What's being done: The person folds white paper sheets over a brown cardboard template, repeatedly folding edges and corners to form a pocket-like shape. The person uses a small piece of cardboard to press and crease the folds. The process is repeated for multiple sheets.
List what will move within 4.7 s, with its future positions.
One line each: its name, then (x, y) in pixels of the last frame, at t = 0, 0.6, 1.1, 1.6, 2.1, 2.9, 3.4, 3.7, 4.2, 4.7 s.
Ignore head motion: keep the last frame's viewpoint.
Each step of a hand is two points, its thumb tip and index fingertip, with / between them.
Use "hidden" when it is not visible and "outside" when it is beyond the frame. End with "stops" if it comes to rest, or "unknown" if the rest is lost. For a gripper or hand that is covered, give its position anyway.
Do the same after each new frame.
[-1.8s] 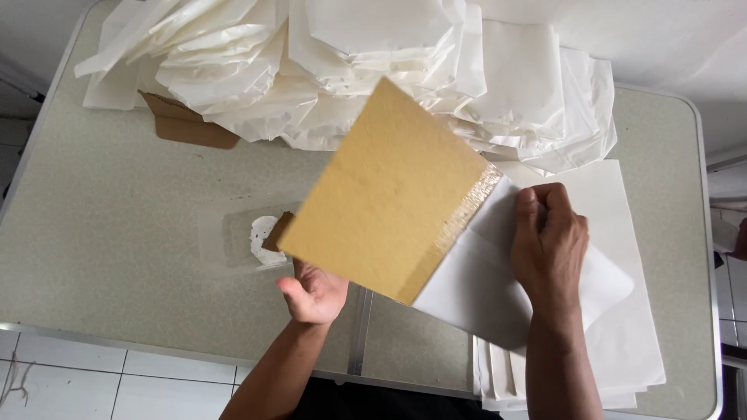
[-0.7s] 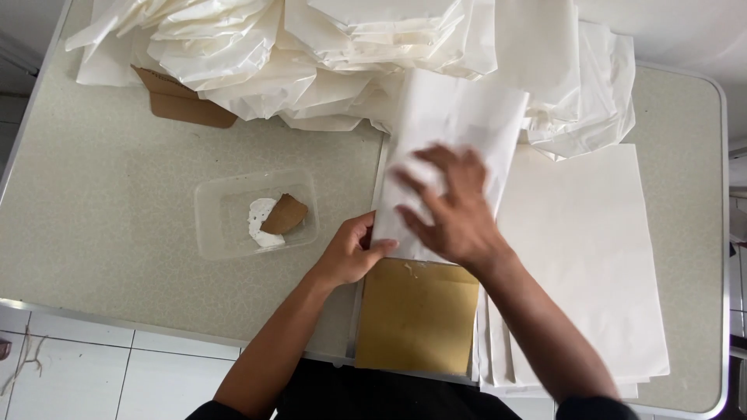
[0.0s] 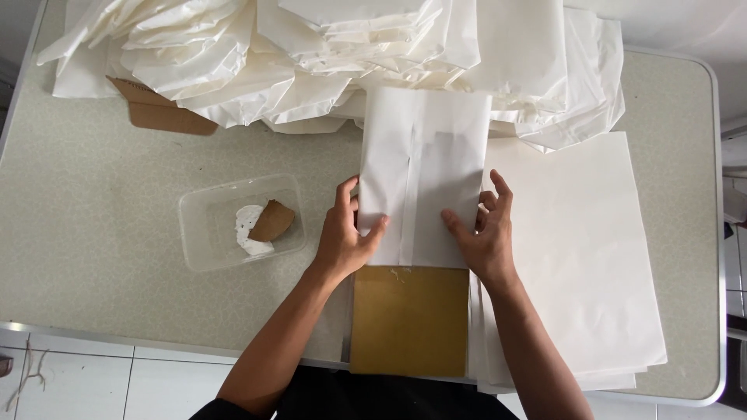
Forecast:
white paper sleeve: (420, 181) (417, 193) (420, 197) (424, 198) (421, 203) (416, 207) (413, 207) (415, 204) (418, 198) (417, 196)
left hand: (385, 224)/(363, 182) (394, 234)/(402, 207) (413, 205)/(418, 175) (422, 202)/(421, 161) (424, 187)/(424, 146) (388, 157)/(359, 133) (374, 151)/(372, 151) (383, 159)/(374, 149) (401, 146)/(396, 134) (383, 149)/(380, 131)
right hand: (447, 215)/(496, 175) (431, 227)/(445, 200) (428, 230)/(426, 221) (432, 233)/(431, 228) (433, 241)/(427, 230) (453, 164)/(481, 141) (466, 157)/(464, 158) (443, 159)/(448, 148) (448, 159)/(455, 137) (446, 157)/(454, 140)

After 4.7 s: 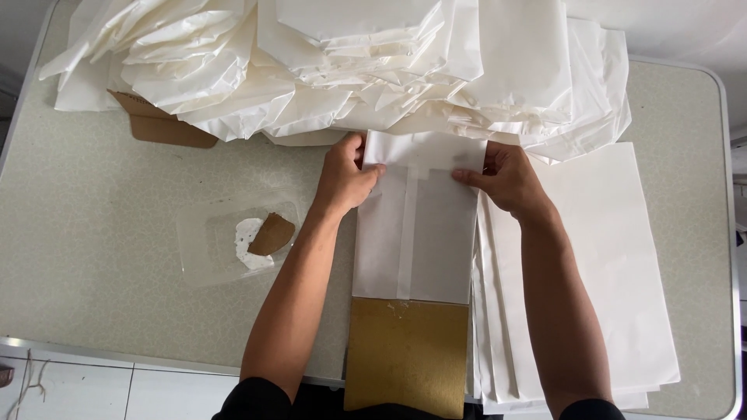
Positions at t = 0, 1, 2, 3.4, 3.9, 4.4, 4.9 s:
left hand: (382, 170)/(379, 152) (373, 173)/(376, 162) (381, 172)/(392, 168) (377, 162)/(364, 155) (399, 168)/(393, 151) (391, 190)/(383, 160) (388, 194)/(380, 166)
right hand: (447, 179)/(454, 160) (460, 179)/(461, 160) (452, 174)/(451, 163) (474, 153)/(476, 154) (474, 137)/(491, 110) (430, 155)/(432, 135) (417, 176)/(416, 150)

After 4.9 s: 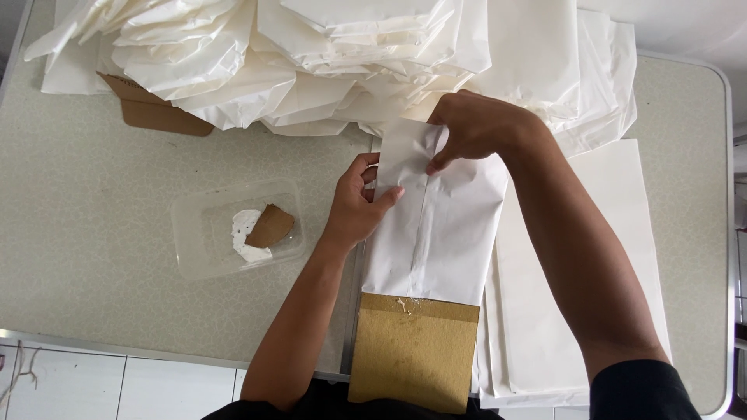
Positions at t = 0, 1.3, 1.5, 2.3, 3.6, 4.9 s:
white paper sleeve: (433, 216) (415, 219) (416, 221) (418, 218) (420, 229) (421, 227)
left hand: (397, 191)/(390, 162) (383, 184)/(369, 164) (382, 189)/(370, 161) (378, 192)/(386, 189) (397, 204)/(402, 200) (411, 229)/(408, 235)
right hand: (429, 174)/(428, 146) (432, 196)/(416, 168) (431, 211)/(417, 185) (452, 192)/(448, 185) (417, 200)/(425, 180) (433, 237)/(426, 237)

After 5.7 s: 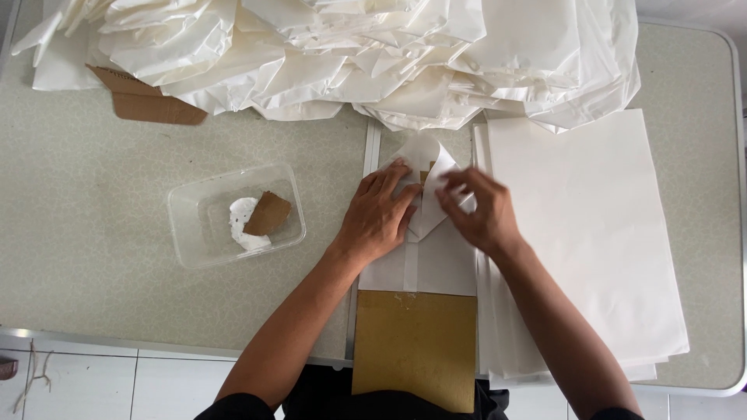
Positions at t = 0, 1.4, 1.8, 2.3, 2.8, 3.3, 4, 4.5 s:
white paper sleeve: (420, 222) (419, 220) (419, 223) (418, 221) (417, 225) (420, 221) (403, 230) (403, 225)
small brown cardboard piece: (267, 213) (267, 213) (267, 213) (267, 213) (267, 213) (243, 216) (285, 194) (416, 216)
left hand: (412, 206)/(419, 191) (402, 213)/(424, 205) (397, 214)/(419, 181) (405, 231)/(424, 172) (422, 229)/(433, 179) (419, 205)/(429, 188) (432, 217)/(434, 194) (396, 212)/(415, 193)
right hand: (437, 193)/(438, 180) (425, 135)/(418, 128) (441, 170)/(438, 151) (416, 230)/(435, 157) (405, 259)/(438, 145) (273, 210)/(258, 207) (283, 207)/(294, 191) (423, 223)/(407, 230)

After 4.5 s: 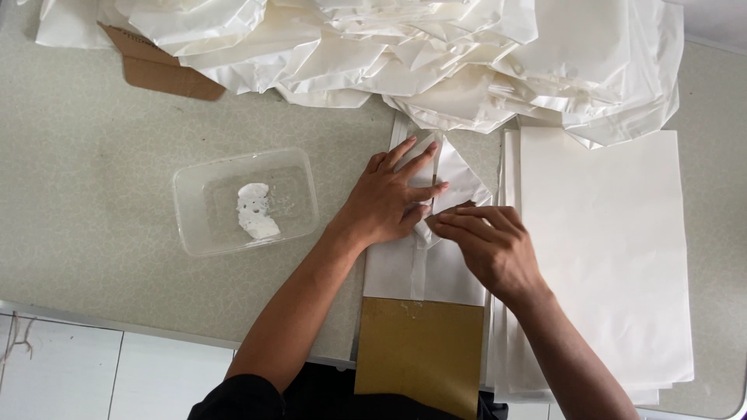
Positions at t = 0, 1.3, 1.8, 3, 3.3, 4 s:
small brown cardboard piece: (448, 217) (441, 232) (440, 241) (277, 223) stops
left hand: (422, 210)/(444, 192) (415, 206)/(445, 192) (412, 206)/(446, 190) (412, 182)/(415, 160) (413, 182)/(414, 149) (422, 162)/(430, 142)
right hand: (454, 225)/(437, 230) (449, 241)/(440, 260) (444, 254)/(434, 272) (453, 183)/(466, 158) (456, 186)/(460, 151) (453, 172)/(458, 151)

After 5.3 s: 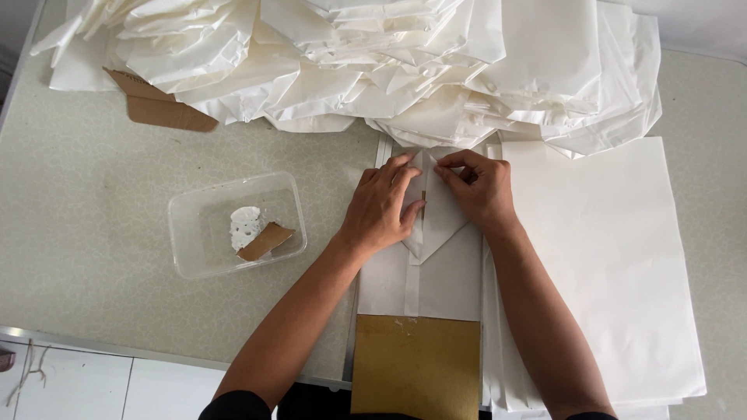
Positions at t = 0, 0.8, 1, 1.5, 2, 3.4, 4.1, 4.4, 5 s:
white paper sleeve: (421, 238) (425, 242) (423, 243) (423, 248) (424, 251) (419, 247) (421, 257) stops
left hand: (421, 203)/(418, 175) (423, 210)/(421, 166) (423, 213)/(422, 166) (421, 216)/(425, 170) (422, 221)/(415, 196) (406, 201)/(418, 183) (407, 204)/(415, 196) (410, 203)/(408, 200) (411, 201)/(413, 209)
right hand: (441, 170)/(442, 165) (440, 170)/(443, 156) (440, 172)/(440, 158) (437, 174)/(432, 163) (453, 186)/(452, 165) (436, 182)/(443, 173) (443, 210)/(441, 189) (439, 196)/(438, 186) (441, 207)/(439, 202)

